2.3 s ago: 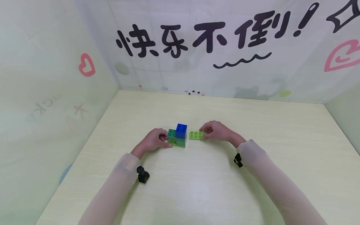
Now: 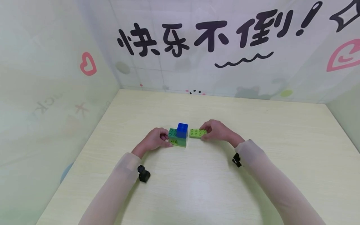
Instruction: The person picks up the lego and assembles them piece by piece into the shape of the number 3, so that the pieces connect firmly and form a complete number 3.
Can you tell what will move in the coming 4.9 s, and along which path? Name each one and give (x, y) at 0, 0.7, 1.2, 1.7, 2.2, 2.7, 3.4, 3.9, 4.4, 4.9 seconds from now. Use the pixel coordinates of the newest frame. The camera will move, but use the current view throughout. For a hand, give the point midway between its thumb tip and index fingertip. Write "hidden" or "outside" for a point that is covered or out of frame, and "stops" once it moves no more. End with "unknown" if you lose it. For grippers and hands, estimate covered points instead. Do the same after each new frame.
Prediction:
lime green flat lego plate: (198, 133) (197, 126) (195, 122) (193, 120) (187, 120) (182, 122) (178, 125) stops
right hand: (196, 134) (194, 128) (193, 125) (191, 122) (186, 123) (180, 125) (177, 126) stops

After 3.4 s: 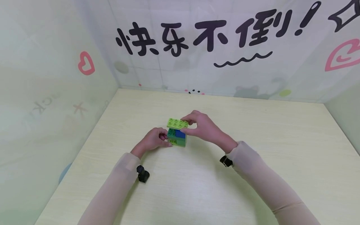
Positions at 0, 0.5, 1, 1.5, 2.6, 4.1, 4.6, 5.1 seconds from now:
right hand: (176, 126) (176, 126) (176, 126) (175, 126) (175, 128) (181, 128) (184, 133) (181, 133)

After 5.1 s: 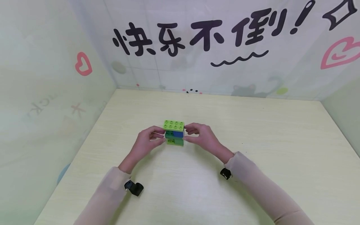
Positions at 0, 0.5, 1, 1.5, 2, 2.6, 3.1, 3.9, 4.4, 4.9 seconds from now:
lime green flat lego plate: (174, 126) (173, 126) (174, 124) (175, 119) (176, 114) (178, 110) (179, 108) (181, 109) (180, 112) (181, 114)
green and blue lego stack: (175, 137) (175, 137) (175, 136) (176, 134) (177, 130) (178, 126) stops
left hand: (160, 136) (162, 136) (162, 134) (163, 131) (164, 127) (165, 124) stops
right hand: (179, 133) (178, 133) (179, 132) (179, 129) (180, 125) (180, 122) (181, 121) (182, 121) stops

